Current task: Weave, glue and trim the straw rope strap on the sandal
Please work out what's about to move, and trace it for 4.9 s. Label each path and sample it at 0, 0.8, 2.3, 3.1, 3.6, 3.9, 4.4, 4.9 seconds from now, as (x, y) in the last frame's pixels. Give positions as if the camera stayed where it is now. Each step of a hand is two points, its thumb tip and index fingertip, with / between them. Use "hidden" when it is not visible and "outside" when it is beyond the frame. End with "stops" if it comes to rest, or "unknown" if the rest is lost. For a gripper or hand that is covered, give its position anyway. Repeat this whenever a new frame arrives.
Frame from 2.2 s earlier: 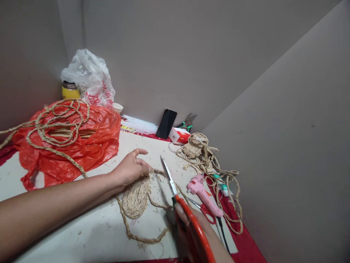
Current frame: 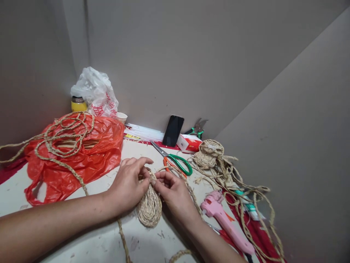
woven straw rope sandal: (148, 201) (149, 204) (154, 208) (150, 210) (151, 212) (153, 206) (151, 207) (150, 207)
left hand: (145, 178)/(153, 164) (149, 177)/(155, 163) (157, 178)/(160, 156) (149, 181)/(160, 174) (152, 191)/(161, 179) (151, 182)/(159, 170) (153, 186)/(155, 178) (148, 189)/(153, 185)
right hand: (151, 179)/(154, 178) (154, 180)/(154, 183) (159, 178)/(161, 180) (157, 185)/(157, 185) (155, 185)/(155, 186) (155, 182)/(154, 183) (152, 187)/(154, 183) (155, 187)/(156, 188)

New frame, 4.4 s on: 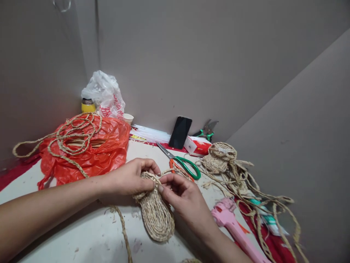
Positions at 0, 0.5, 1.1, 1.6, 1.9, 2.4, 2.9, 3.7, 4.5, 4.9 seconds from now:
woven straw rope sandal: (155, 207) (154, 207) (157, 212) (157, 217) (157, 218) (156, 222) (156, 218) (158, 221) (158, 223) (157, 220)
left hand: (157, 187)/(160, 179) (152, 189)/(157, 186) (153, 188)/(160, 183) (158, 195)/(159, 185) (159, 196)/(161, 186) (158, 197)/(160, 190) (160, 195)/(160, 188) (158, 193)/(160, 190) (156, 194)/(160, 191) (155, 191)/(158, 191)
right hand: (156, 187)/(159, 184) (159, 188)/(161, 189) (160, 187)/(163, 189) (158, 190)/(163, 188) (162, 193)/(166, 193) (163, 195)/(164, 194) (163, 193)/(166, 197) (166, 195)/(168, 196) (165, 195)/(168, 199) (165, 195)/(168, 200)

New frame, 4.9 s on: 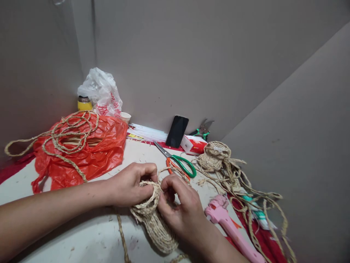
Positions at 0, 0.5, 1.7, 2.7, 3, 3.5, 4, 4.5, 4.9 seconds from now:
woven straw rope sandal: (153, 218) (153, 214) (150, 219) (149, 222) (145, 224) (144, 221) (149, 209) (147, 202) (147, 206)
left hand: (151, 189)/(155, 189) (152, 184)/(155, 187) (157, 191)/(157, 191) (159, 195)/(158, 192) (156, 196)/(159, 193) (160, 189)/(161, 187) (156, 174)/(156, 167) (153, 171)/(152, 163) (150, 176)/(151, 165)
right hand: (162, 193)/(164, 198) (162, 193)/(162, 194) (161, 188)/(163, 193) (158, 192)/(162, 197) (158, 197)/(162, 199) (160, 195)/(163, 194) (164, 176)/(160, 178) (152, 189)/(149, 171) (153, 188)/(156, 171)

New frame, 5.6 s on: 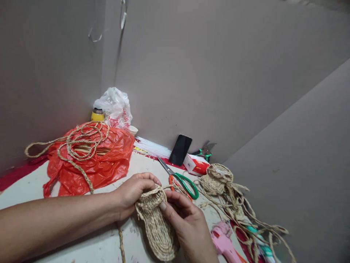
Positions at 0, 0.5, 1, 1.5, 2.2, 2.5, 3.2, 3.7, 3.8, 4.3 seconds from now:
woven straw rope sandal: (156, 223) (158, 218) (159, 220) (158, 219) (156, 215) (155, 217) (155, 213) (165, 198) (161, 201) (152, 202)
left hand: (157, 192)/(159, 187) (161, 189)/(162, 184) (166, 188)/(159, 190) (167, 190)/(163, 187) (166, 187)/(160, 182) (167, 194)/(165, 189) (163, 186)/(161, 184) (170, 191)/(171, 177) (172, 201)/(171, 186) (171, 197)/(169, 193)
right hand: (160, 202)/(161, 195) (164, 200)/(166, 189) (164, 201)/(163, 190) (167, 203)/(169, 182) (175, 202)/(173, 180) (171, 193)/(166, 195) (168, 196)/(166, 190) (172, 191)/(171, 190) (169, 192)/(168, 194) (166, 200)/(168, 202)

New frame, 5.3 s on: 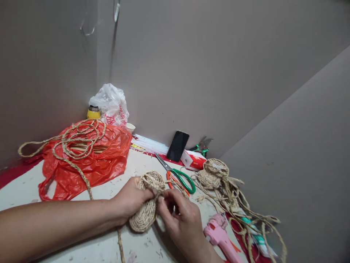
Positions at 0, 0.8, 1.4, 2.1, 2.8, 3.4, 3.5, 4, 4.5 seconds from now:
woven straw rope sandal: (147, 202) (143, 208) (156, 205) (156, 204) (157, 203) (159, 205) (159, 205) (160, 208) (162, 207)
left hand: (163, 194)/(163, 189) (154, 195)/(162, 203) (154, 171)/(145, 175) (156, 171)/(153, 172) (155, 169)/(142, 184) (164, 187)/(161, 186) (164, 187)/(162, 187) (162, 191)/(164, 194) (162, 193)/(168, 190)
right hand: (163, 200)/(164, 203) (168, 195)/(165, 174) (171, 193)/(167, 187) (169, 193)/(167, 190) (170, 191)/(169, 192) (167, 192)/(167, 193) (167, 193)/(166, 193) (169, 196)/(169, 195) (170, 196)/(170, 197)

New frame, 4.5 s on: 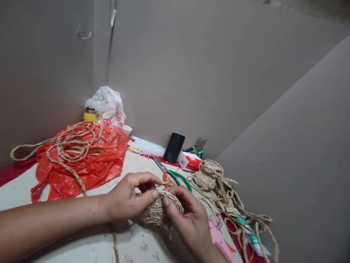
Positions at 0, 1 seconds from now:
woven straw rope sandal: (157, 209) (146, 185)
left hand: (157, 195)/(163, 191) (149, 173)/(152, 173)
right hand: (165, 198)/(165, 199) (182, 183)/(181, 182)

